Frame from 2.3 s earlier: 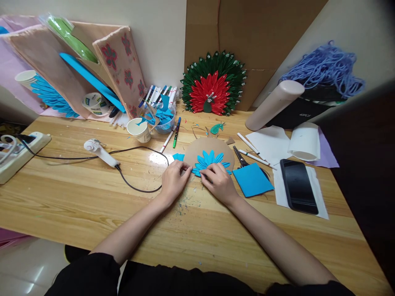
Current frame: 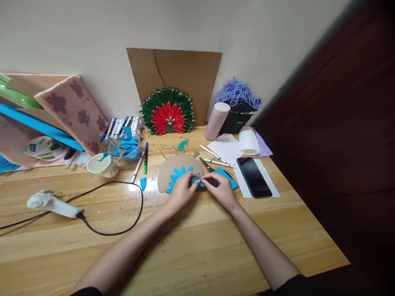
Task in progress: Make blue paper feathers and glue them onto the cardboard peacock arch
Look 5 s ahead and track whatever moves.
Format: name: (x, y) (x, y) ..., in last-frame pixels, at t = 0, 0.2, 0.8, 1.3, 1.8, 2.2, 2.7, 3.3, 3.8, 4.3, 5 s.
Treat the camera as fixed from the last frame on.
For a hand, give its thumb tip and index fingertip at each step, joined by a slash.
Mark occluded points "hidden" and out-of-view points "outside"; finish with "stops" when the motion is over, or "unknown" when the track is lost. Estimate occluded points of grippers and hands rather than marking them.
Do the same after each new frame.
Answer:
left hand: (200, 180)/(200, 179) (201, 181)/(200, 182) (200, 183)/(199, 185) (199, 184)/(199, 184) (201, 186)/(200, 187) (195, 182)/(200, 188) (200, 182)/(201, 190) (201, 185)/(201, 189) (201, 186)/(201, 191) (202, 184)/(203, 190) (201, 186)/(204, 183)
right hand: (203, 180)/(201, 180) (204, 181)/(202, 181) (205, 186)/(199, 185) (204, 185)/(201, 182) (204, 186)/(203, 187) (208, 183)/(206, 183) (204, 185)/(203, 185) (203, 184)/(206, 184) (202, 185)/(205, 184) (205, 183)/(210, 180) (205, 183)/(206, 182)

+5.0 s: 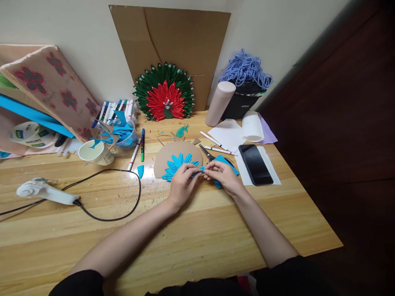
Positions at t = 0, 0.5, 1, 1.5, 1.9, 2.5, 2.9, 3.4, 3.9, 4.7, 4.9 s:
left hand: (200, 174)/(203, 171) (200, 173)/(201, 172) (200, 174)/(202, 174) (199, 171)/(200, 173) (198, 172)/(202, 170) (191, 167)/(201, 169) (197, 170)/(195, 183) (197, 169)/(201, 175) (198, 170)/(201, 177) (201, 173)/(203, 181) (201, 173)/(204, 181)

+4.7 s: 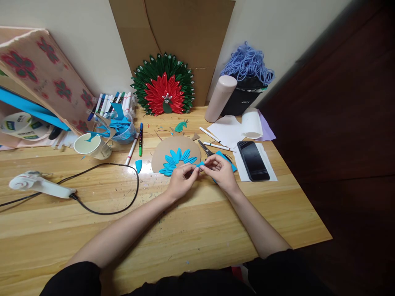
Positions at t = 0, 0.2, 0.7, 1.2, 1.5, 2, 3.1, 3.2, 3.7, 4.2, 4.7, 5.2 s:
left hand: (200, 168)/(201, 176) (199, 168)/(202, 176) (200, 167)/(199, 178) (201, 172)/(200, 168) (199, 170)/(199, 175) (199, 168)/(195, 179) (199, 165)/(199, 175) (199, 165)/(199, 174) (198, 165)/(200, 175) (195, 163)/(198, 174) (198, 172)/(202, 170) (187, 164)/(195, 176)
right hand: (200, 167)/(206, 164) (203, 165)/(209, 163) (206, 168)/(202, 166) (204, 168)/(204, 168) (203, 169)/(201, 169) (202, 171)/(198, 171) (201, 171)/(198, 172) (200, 171)/(197, 172) (199, 171)/(198, 173) (202, 165)/(201, 163) (200, 169)/(201, 169) (205, 168)/(204, 169)

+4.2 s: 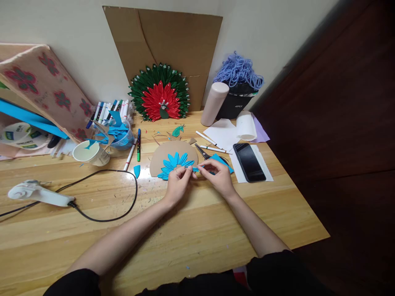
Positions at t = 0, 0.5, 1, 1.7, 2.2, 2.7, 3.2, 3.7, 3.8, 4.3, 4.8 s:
left hand: (192, 167)/(196, 178) (195, 175)/(199, 174) (184, 168)/(193, 179) (196, 170)/(198, 179) (196, 171)/(199, 179) (197, 175)/(200, 175) (197, 176)/(201, 176) (196, 173)/(199, 180) (197, 173)/(199, 180) stops
right hand: (199, 168)/(198, 167) (197, 173)/(199, 173) (201, 172)/(201, 172) (198, 173)/(198, 174) (198, 173)/(199, 172) (199, 172)/(202, 168) (200, 173)/(205, 169) (201, 175)/(207, 171) (202, 176)/(208, 175) (203, 177)/(200, 177) (200, 175)/(201, 173)

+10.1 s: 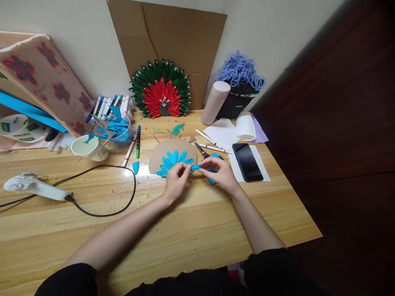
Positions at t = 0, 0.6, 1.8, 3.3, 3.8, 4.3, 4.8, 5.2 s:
small blue paper feather: (195, 168) (195, 168) (194, 168) outside (9, 225) (14, 223) stops
white hot glue gun: (33, 186) (33, 186) (33, 186) (33, 186) (30, 193) (43, 212) (44, 211) (46, 209)
left hand: (191, 166)/(190, 174) (191, 166)/(190, 174) (190, 165)/(189, 173) outside outside/(12, 229) outside/(15, 228) stops
right hand: (198, 171)/(200, 166) (199, 171)/(201, 165) (198, 173)/(198, 163) (31, 222)/(33, 204) (38, 205)/(51, 203) (52, 219)/(62, 221) (54, 218)/(66, 221) (55, 217)/(70, 220)

